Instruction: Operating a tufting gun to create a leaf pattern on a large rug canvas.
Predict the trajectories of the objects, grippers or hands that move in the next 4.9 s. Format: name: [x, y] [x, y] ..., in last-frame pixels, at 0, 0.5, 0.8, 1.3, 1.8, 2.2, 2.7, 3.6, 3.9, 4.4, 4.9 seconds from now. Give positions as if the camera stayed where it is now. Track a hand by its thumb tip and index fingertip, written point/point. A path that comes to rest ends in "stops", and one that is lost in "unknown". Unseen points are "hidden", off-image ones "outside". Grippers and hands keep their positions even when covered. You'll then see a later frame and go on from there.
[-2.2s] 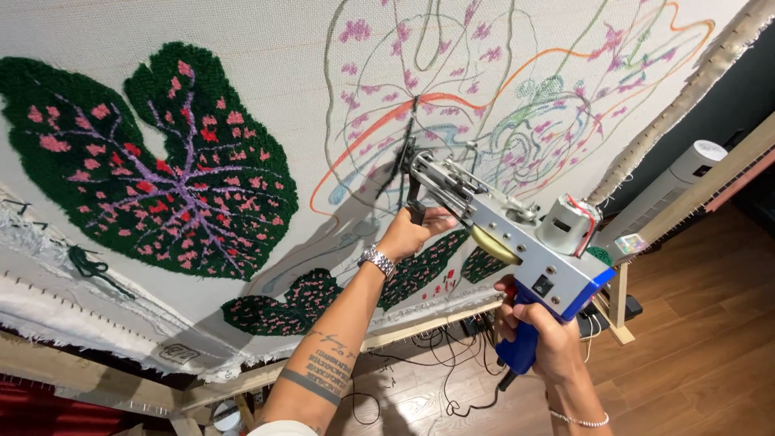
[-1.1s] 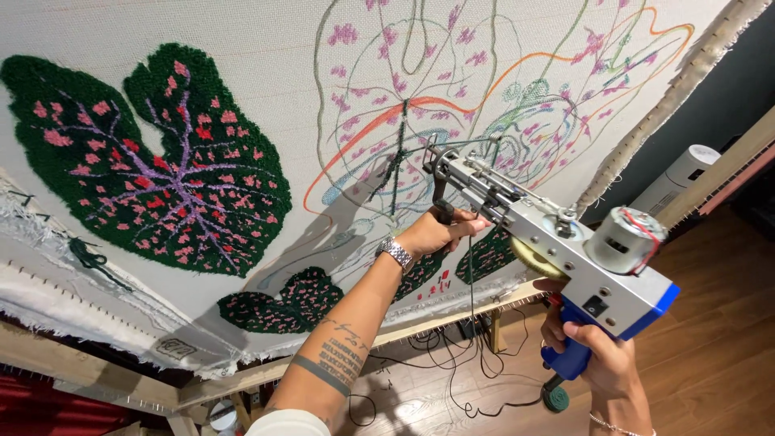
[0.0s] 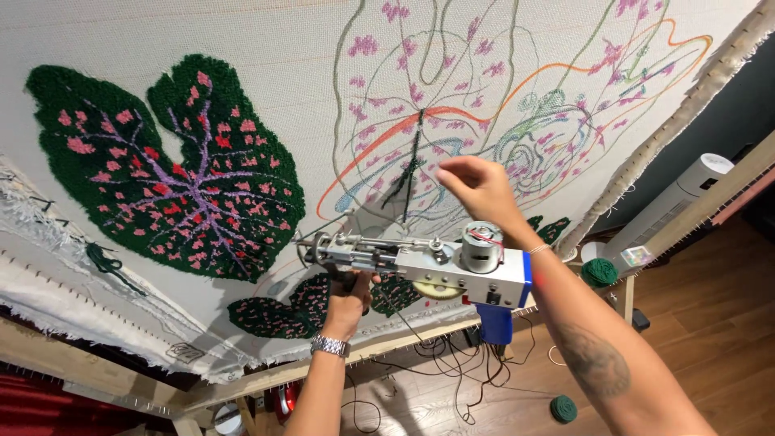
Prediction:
silver and blue tufting gun: [438, 266] [408, 266] [398, 259] [385, 272] [375, 292] [369, 291] [368, 290] [374, 287] [367, 290] [356, 302] [359, 298]
left hand: [368, 271]/[373, 281] [348, 277]/[354, 283] [343, 277]/[349, 284] [334, 284]/[343, 281] [324, 297]/[326, 308] [319, 302]/[326, 317] [320, 300]/[325, 314] [323, 300]/[336, 307] [319, 305]/[329, 313] [309, 324]/[320, 333] [314, 327]/[326, 333]
right hand: [442, 174]/[439, 169] [423, 168]/[425, 171] [426, 173]/[429, 171] [434, 173]/[436, 177] [426, 198]/[421, 200] [393, 195]/[398, 196] [392, 196]/[399, 198] [393, 196]/[398, 198] [393, 228]/[403, 242] [431, 160]/[421, 160] [437, 185]/[429, 185]

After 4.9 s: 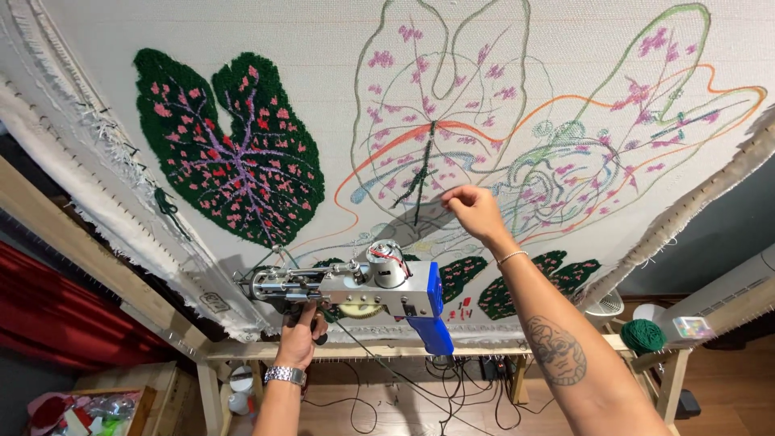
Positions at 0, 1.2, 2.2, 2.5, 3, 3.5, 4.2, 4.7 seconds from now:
silver and blue tufting gun: [358, 287] [358, 275] [535, 274] [564, 284] [586, 302] [570, 303] [558, 294] [541, 281]
left hand: [313, 301]/[322, 309] [311, 289]/[320, 293] [455, 260]/[459, 260] [483, 284]/[479, 285] [447, 251]/[465, 225] [439, 212]/[456, 209] [439, 266]/[455, 262] [459, 283]/[466, 262]
right hand: [449, 201]/[443, 199] [417, 215]/[405, 211] [543, 327]/[544, 323] [574, 335]/[575, 328] [598, 357]/[584, 343] [579, 356]/[561, 337] [573, 349]/[553, 334] [561, 331]/[549, 327]

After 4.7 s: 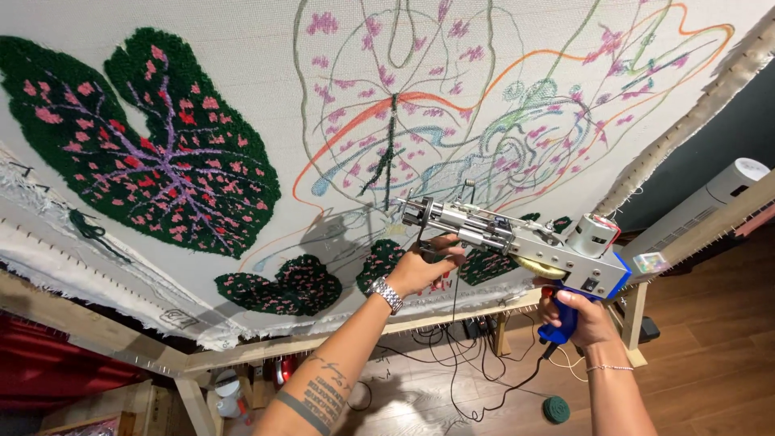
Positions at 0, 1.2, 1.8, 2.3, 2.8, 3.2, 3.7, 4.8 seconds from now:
silver and blue tufting gun: [535, 247] [496, 295] [496, 296] [504, 264] [525, 219] [539, 211] [546, 214] [540, 212]
left hand: [453, 263]/[456, 238] [420, 308]/[423, 302] [417, 310]/[421, 303] [428, 283]/[426, 292] [459, 244]/[451, 231] [463, 232]/[466, 229] [482, 221]/[474, 214] [466, 207]/[467, 207]
right hand: [561, 294]/[547, 291] [550, 340]/[510, 319] [546, 343]/[507, 322] [556, 304]/[524, 291] [569, 261]/[551, 252] [579, 254]/[561, 247] [575, 262]/[558, 251] [563, 268]/[552, 257]

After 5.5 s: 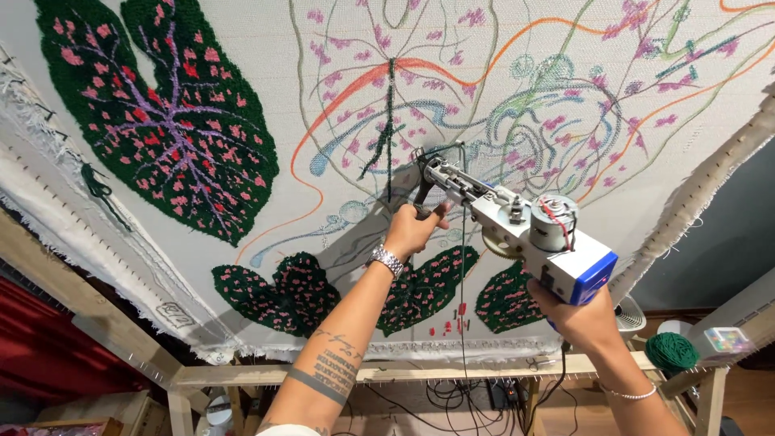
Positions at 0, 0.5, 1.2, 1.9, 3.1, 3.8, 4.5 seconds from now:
silver and blue tufting gun: [515, 224] [527, 225] [524, 221] [582, 219] [594, 232] [589, 238] [586, 235]
left hand: [449, 207]/[442, 229] [449, 206]/[445, 228] [453, 195]/[457, 216] [476, 214]/[480, 218] [412, 151]/[408, 154] [412, 151]/[407, 156] [430, 190]/[421, 204]
right hand: [529, 286]/[538, 260] [538, 278]/[541, 269] [552, 288]/[560, 251] [607, 285]/[613, 270] [630, 307]/[617, 286] stops

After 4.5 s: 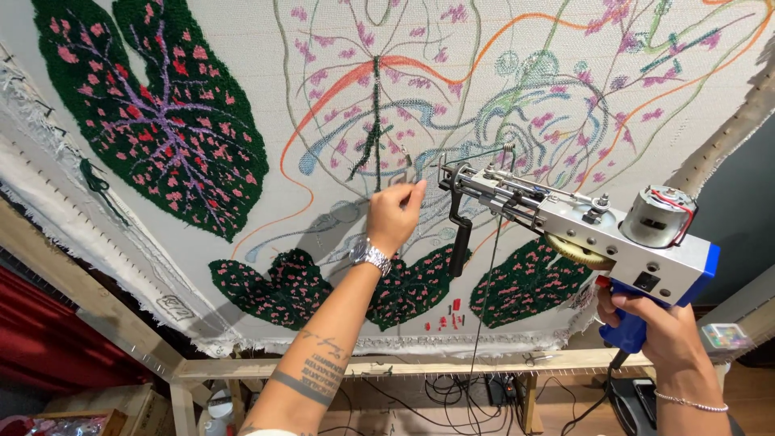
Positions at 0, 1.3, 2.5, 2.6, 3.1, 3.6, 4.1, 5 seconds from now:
silver and blue tufting gun: [579, 228] [544, 216] [550, 219] [548, 218] [567, 231] [568, 228] [555, 228] [555, 229]
left hand: [423, 185]/[415, 198] [471, 228]/[474, 220] [464, 232]/[475, 220] [475, 226]/[476, 224] [392, 175]/[412, 167] [408, 186]/[413, 179] [471, 231]/[477, 238] [470, 237]/[487, 233]
right hand: [621, 299]/[611, 279] [580, 280]/[576, 261] [588, 281]/[576, 259] [585, 281]/[574, 258] [615, 296]/[595, 271] [618, 293]/[593, 256] [610, 292]/[572, 264] [596, 295]/[560, 281]

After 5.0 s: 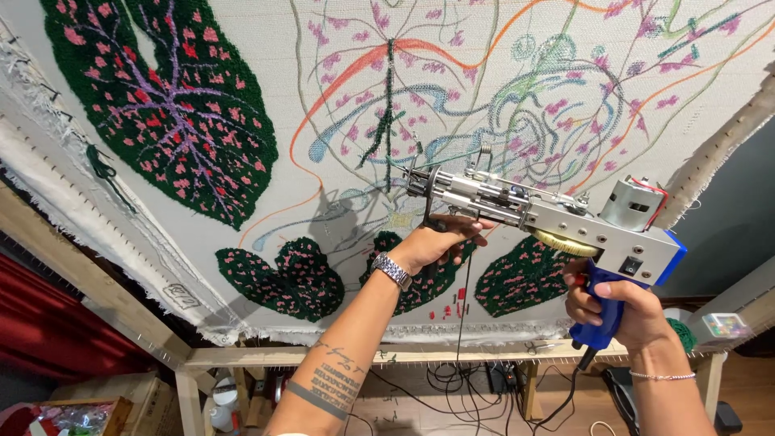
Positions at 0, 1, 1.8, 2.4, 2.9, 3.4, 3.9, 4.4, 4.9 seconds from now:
silver and blue tufting gun: [562, 222] [560, 222] [555, 215] [551, 203] [517, 202] [521, 200] [493, 220] [489, 220] [482, 216]
left hand: [475, 230]/[492, 225] [477, 228]/[491, 230] [467, 212]/[478, 215] [477, 199]/[472, 215] [462, 187]/[459, 197] [452, 192]/[443, 220] [426, 195]/[413, 206] [422, 194]/[409, 204] [418, 188]/[406, 199]
right hand: [602, 288]/[565, 274] [607, 288]/[560, 269] [594, 281]/[560, 260] [585, 273]/[559, 246] [539, 267]/[546, 245] [565, 263]/[574, 222] [532, 277]/[529, 245] [521, 287]/[524, 261] [519, 289]/[514, 256]

